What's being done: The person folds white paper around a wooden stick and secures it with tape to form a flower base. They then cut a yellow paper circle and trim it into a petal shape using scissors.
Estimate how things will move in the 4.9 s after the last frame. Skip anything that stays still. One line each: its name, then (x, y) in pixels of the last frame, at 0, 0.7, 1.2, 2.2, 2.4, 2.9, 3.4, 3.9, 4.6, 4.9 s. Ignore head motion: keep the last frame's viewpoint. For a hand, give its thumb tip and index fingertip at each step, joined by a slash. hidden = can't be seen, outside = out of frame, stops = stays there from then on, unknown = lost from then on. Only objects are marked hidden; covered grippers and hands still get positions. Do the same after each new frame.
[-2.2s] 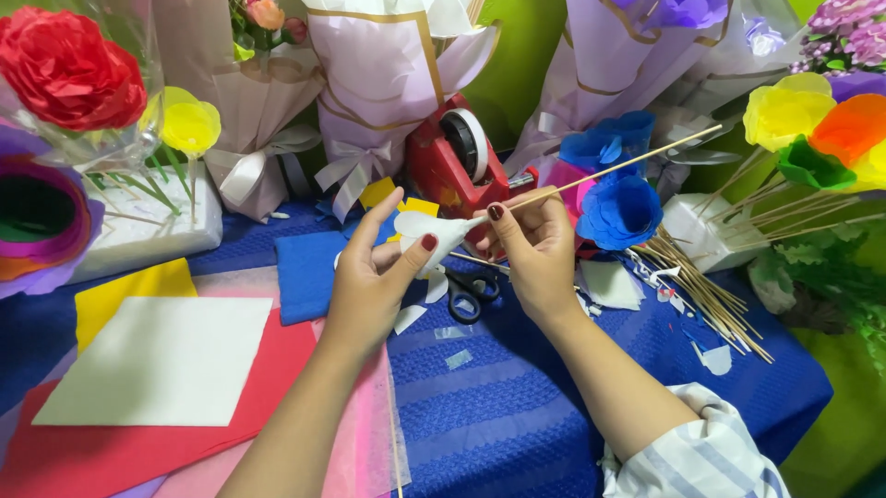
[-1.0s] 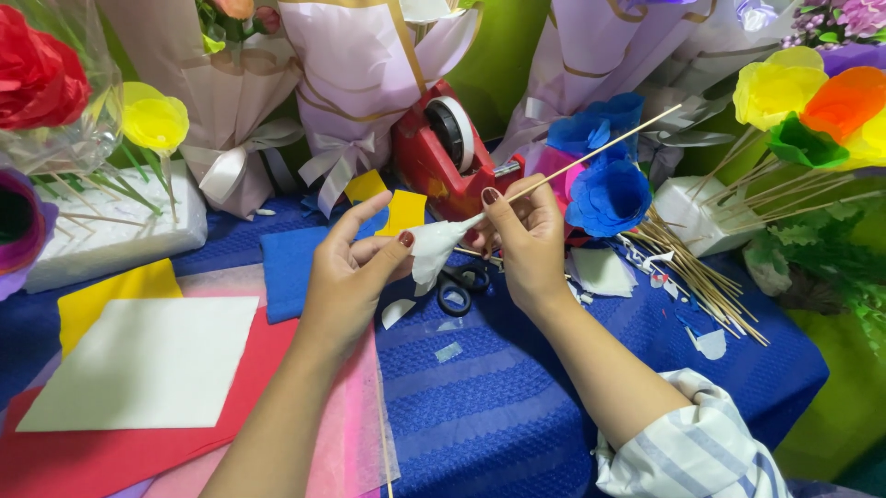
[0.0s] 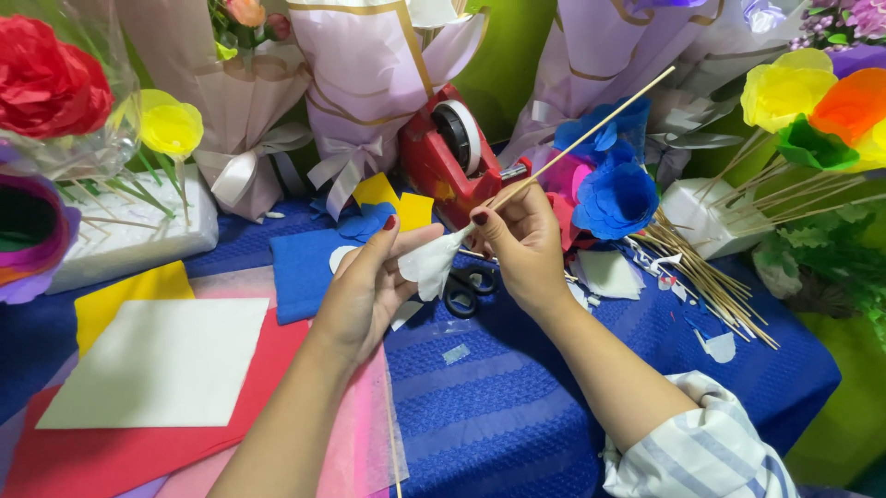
white paper flower on a wooden stick: (438, 256) (399, 223) (394, 226) (399, 224) (404, 225) (415, 241) stops
small piece of clear tape: hidden hidden (513, 186) (522, 226) (502, 230) (432, 248) hidden hidden hidden hidden
left hand: (396, 221)/(438, 226) (313, 210)/(384, 200) (314, 210)/(383, 196) (338, 214)/(390, 195) (338, 215)/(393, 198) (372, 217)/(415, 211) (384, 218)/(427, 219) (439, 284)/(432, 227) (438, 275)/(432, 222) (436, 270)/(428, 218)
right hand: (475, 207)/(486, 209) (505, 132)/(522, 108) (510, 186)/(533, 167) (523, 213)/(521, 206) (501, 227)/(502, 219) (449, 255)/(430, 241) (450, 258)/(430, 247) (449, 254)/(431, 249) (482, 233)/(434, 235) (467, 229)/(458, 187)

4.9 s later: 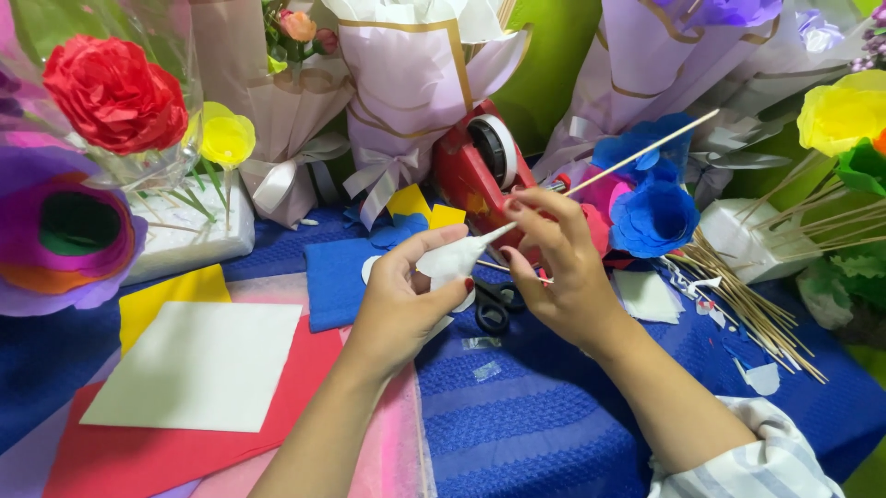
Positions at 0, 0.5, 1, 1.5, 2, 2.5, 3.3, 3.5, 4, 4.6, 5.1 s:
white paper flower on a wooden stick: (457, 257) (466, 261) (462, 263) (468, 249) (502, 210) (756, 104) (697, 111) (697, 100) (704, 99) (700, 112) (700, 112)
wooden stick with a white tip: (538, 280) (538, 280) (538, 280) (538, 280) (538, 280) (538, 280) (538, 280) (538, 280) (538, 280) (491, 270) (483, 234)
left hand: (472, 285)/(464, 232) (485, 284)/(473, 229) (456, 254)/(441, 208) (452, 248)/(426, 206) (409, 226)/(389, 198) (361, 233)/(370, 221) (367, 233)/(365, 219) (362, 236)/(361, 220) (370, 264)/(361, 255) (373, 272)/(369, 246) (384, 269)/(387, 266)
right hand: (505, 246)/(500, 204) (516, 237)/(503, 233) (512, 241)/(502, 242) (515, 236)/(507, 234) (582, 208)/(554, 202) (755, 166)/(768, 154) (649, 153)/(673, 153) (644, 164)/(665, 140) (637, 159)/(649, 135) (527, 274)/(522, 272) (509, 245)/(515, 245)

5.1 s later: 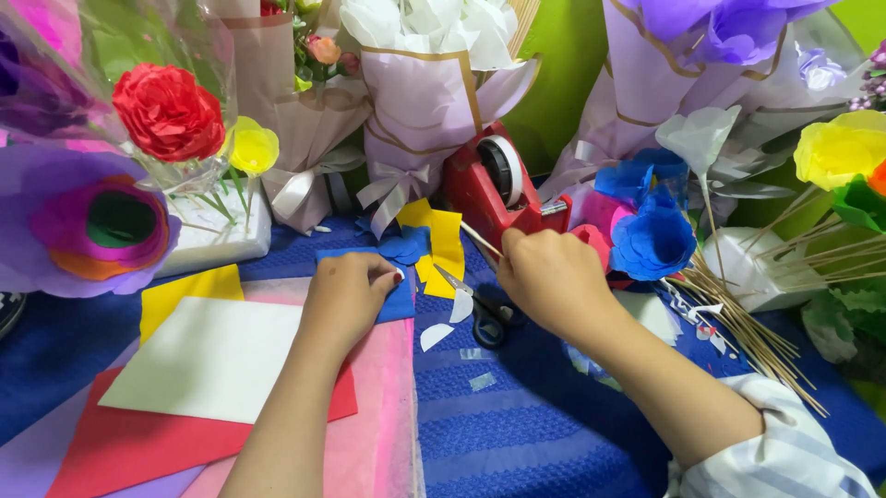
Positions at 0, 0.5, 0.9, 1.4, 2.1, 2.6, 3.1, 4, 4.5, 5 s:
wooden stick with a white tip: (487, 246) (489, 239) (475, 237) (510, 235) (469, 239) (497, 245) (600, 303) stops
white paper circle: (396, 275) (391, 278) (394, 269) (347, 228) (356, 260) (347, 264) stops
small folded yellow paper: (446, 252) (446, 252) (446, 252) (446, 252) (446, 252) (446, 252) (453, 249) (449, 239) (468, 261) (459, 278)
left hand: (393, 276)/(396, 273) (379, 269)/(384, 267) (386, 277)/(391, 271) (337, 236)/(345, 211) (366, 254)/(379, 240) (435, 287)/(437, 282) (432, 285)/(439, 282) (443, 248)/(446, 265) (455, 252)/(464, 266) (452, 256)/(451, 255)
right hand: (514, 259)/(519, 259) (491, 261)/(493, 263) (477, 249)/(480, 246) (506, 247)/(505, 241) (480, 259)/(474, 245) (491, 264)/(481, 267) (481, 304)/(491, 294) (474, 262)/(469, 195) (472, 242)/(471, 198) (466, 256)/(453, 245)

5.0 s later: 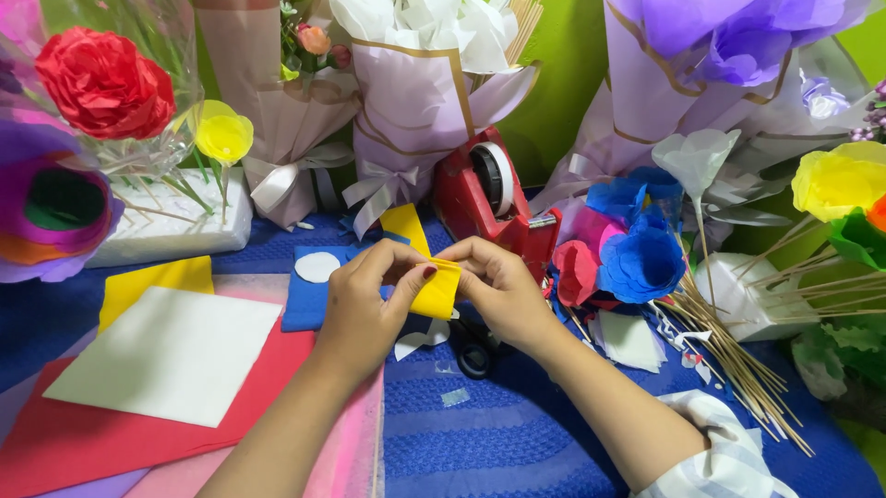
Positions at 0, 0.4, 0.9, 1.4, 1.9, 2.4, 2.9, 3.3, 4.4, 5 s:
small folded yellow paper: (436, 289) (430, 272) (442, 282) (438, 265) (433, 261) (443, 271) (439, 276) (433, 268) (350, 229) (342, 221)
black-handled scissors: (469, 340) (469, 340) (469, 340) (469, 340) (469, 340) (469, 340) (469, 340) (469, 340) (447, 287) (423, 273)
left hand: (428, 267)/(427, 265) (415, 251)/(424, 243) (427, 264)/(438, 252) (415, 256)/(421, 230) (407, 253)/(411, 228) (423, 262)/(427, 230) (421, 259)/(426, 244) (412, 256)/(411, 243) (331, 236)/(344, 215) (330, 229)/(318, 195)
right hand: (446, 267)/(433, 254) (433, 279)/(428, 265) (429, 282)/(431, 270) (440, 281)/(441, 277) (443, 272)/(441, 267) (440, 272)/(438, 265) (438, 282)/(436, 267) (447, 265)/(445, 254) (437, 295)/(449, 283) (421, 289)/(426, 258)

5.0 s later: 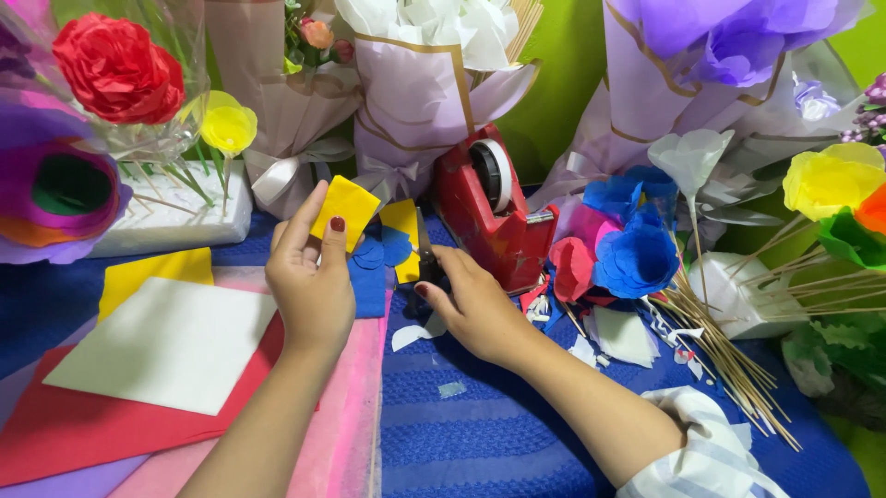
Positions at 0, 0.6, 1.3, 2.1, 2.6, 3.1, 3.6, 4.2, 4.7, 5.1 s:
small folded yellow paper: (346, 212) (339, 212) (399, 234) (399, 233) (399, 239) (396, 237) (398, 237) (405, 240) (411, 240) (412, 234)
left hand: (333, 220)/(322, 186) (331, 217)/(332, 189) (400, 239)/(386, 213) (404, 240)/(386, 206) (406, 243)/(388, 213) (409, 240)/(392, 206) (407, 243)/(396, 206) (417, 250)/(408, 207) (414, 255)/(410, 212) (414, 250)/(413, 220)
right hand: (422, 281)/(427, 251) (438, 279)/(426, 241) (407, 309)/(413, 302) (399, 311)/(411, 316) (404, 307)/(411, 311) (401, 308)/(408, 315) (409, 304)/(413, 305) (412, 305)/(418, 300) (411, 306)/(420, 302) (410, 304)/(417, 295)

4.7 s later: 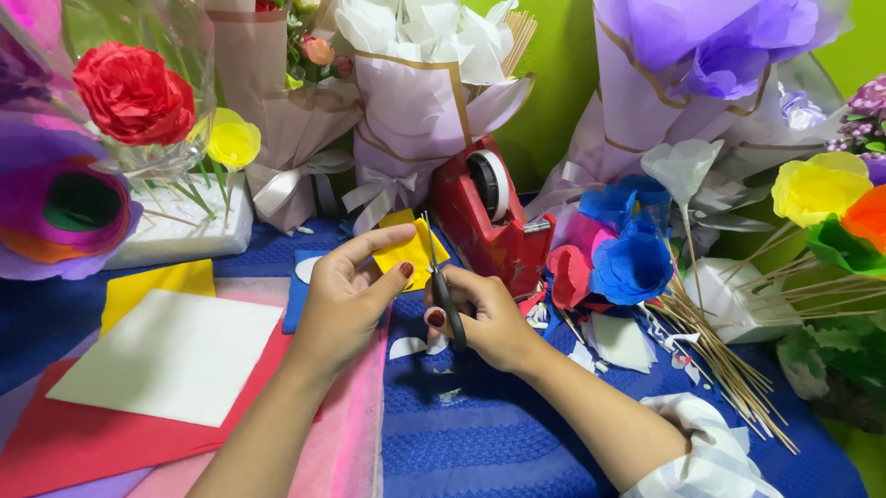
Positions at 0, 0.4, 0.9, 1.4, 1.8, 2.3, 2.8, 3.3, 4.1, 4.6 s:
small folded yellow paper: (411, 252) (413, 246) (401, 250) (390, 234) (402, 247) (386, 236) (388, 243) (389, 245) (409, 245) (390, 238)
left hand: (415, 266)/(410, 224) (414, 261)/(413, 232) (418, 256)/(407, 225) (398, 248)/(385, 215) (411, 258)/(398, 226) (394, 246)/(375, 215) (405, 254)/(389, 224) (406, 258)/(387, 225) (414, 259)/(399, 223) (389, 245)/(379, 215)

